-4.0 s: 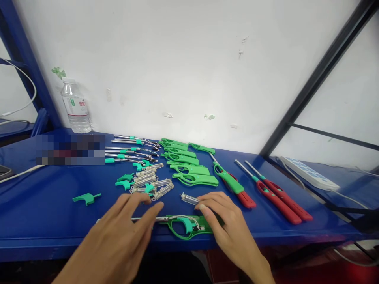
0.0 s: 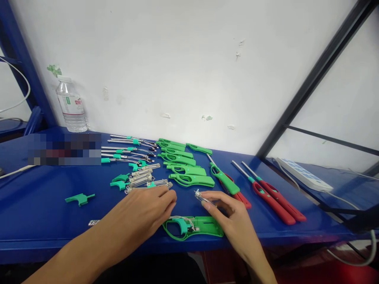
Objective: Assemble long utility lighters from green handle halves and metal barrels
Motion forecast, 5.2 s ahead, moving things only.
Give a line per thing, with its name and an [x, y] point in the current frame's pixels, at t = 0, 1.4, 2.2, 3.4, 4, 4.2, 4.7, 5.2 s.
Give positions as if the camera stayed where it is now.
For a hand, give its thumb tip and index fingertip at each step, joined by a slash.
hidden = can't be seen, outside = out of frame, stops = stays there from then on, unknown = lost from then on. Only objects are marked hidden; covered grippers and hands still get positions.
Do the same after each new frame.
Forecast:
clear plastic lighter fuel tank: [204, 198] [200, 211] [200, 215] [210, 205] [214, 197] [212, 195] [214, 203] [215, 203]
left hand: [167, 202]/[168, 211] [185, 204]/[193, 208] [189, 212]/[193, 223] [193, 201]/[192, 210] [183, 195]/[188, 200] [184, 198]/[188, 203] [186, 200]/[190, 211] [186, 203]/[193, 216]
right hand: [202, 202]/[199, 197] [202, 211]/[193, 211] [199, 217]/[197, 227] [208, 207]/[210, 197] [212, 198]/[214, 188] [211, 201]/[216, 181] [211, 198]/[209, 192] [211, 196]/[202, 196]

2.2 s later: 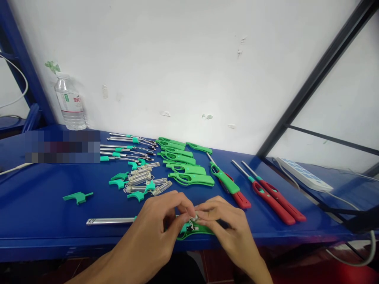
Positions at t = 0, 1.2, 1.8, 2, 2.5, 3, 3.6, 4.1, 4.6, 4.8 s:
open green lighter handle half with metal barrel: [182, 229] [182, 229] [182, 229] [182, 229] [182, 229] [182, 229] [191, 230] [186, 230] [179, 224] [179, 222]
clear plastic lighter fuel tank: [199, 215] [210, 204] [213, 197] [211, 194] [213, 202] [214, 202] [207, 206] [206, 208] [198, 212] [196, 211]
left hand: [188, 211]/[192, 222] [192, 201]/[191, 209] [182, 194]/[187, 199] [183, 197]/[187, 202] [185, 200]/[189, 211] [185, 202]/[192, 215] [189, 215]/[188, 230] [181, 216]/[181, 230] [177, 197]/[180, 207] [179, 197]/[183, 203]
right hand: [199, 217]/[196, 226] [207, 206]/[210, 196] [211, 198]/[214, 188] [210, 200]/[215, 181] [210, 198]/[209, 191] [210, 196]/[201, 195] [204, 202]/[197, 202] [201, 206]/[194, 207] [193, 212]/[185, 210] [191, 214]/[184, 214]

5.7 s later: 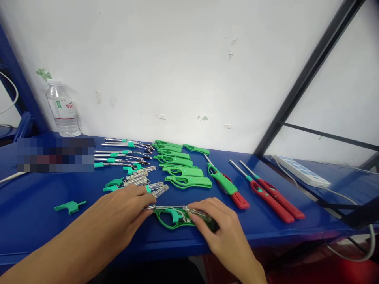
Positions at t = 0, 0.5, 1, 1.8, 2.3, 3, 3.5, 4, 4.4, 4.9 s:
open green lighter handle half with metal barrel: [172, 216] [171, 217] [171, 217] [177, 221] stops
left hand: [150, 201]/[157, 206] [144, 203]/[150, 216] [148, 205]/[149, 218] [178, 206]/[187, 205] [178, 205]/[188, 212] [178, 206]/[187, 213] [179, 208]/[188, 214] stops

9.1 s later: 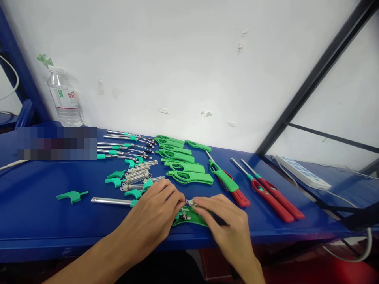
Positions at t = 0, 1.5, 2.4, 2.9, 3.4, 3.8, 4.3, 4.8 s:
open green lighter handle half with metal barrel: [179, 215] [179, 216] [179, 216] [179, 216] [183, 217] [183, 217] [184, 217] [172, 212]
left hand: [183, 200]/[183, 207] [181, 202]/[186, 209] [183, 201]/[184, 209] [182, 201]/[185, 209] [186, 204]/[188, 209] [186, 205]/[186, 212] [186, 206]/[189, 209] [153, 189]/[164, 195]

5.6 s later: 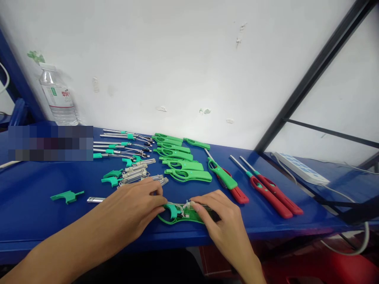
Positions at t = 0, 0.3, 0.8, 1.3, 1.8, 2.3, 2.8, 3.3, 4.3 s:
left hand: [157, 202]/[166, 209] [160, 202]/[166, 210] [163, 200]/[165, 211] [161, 200]/[167, 211] [161, 199]/[166, 211] [153, 200]/[164, 214] [152, 200]/[164, 213] [151, 201]/[165, 214] [140, 217]/[181, 206]

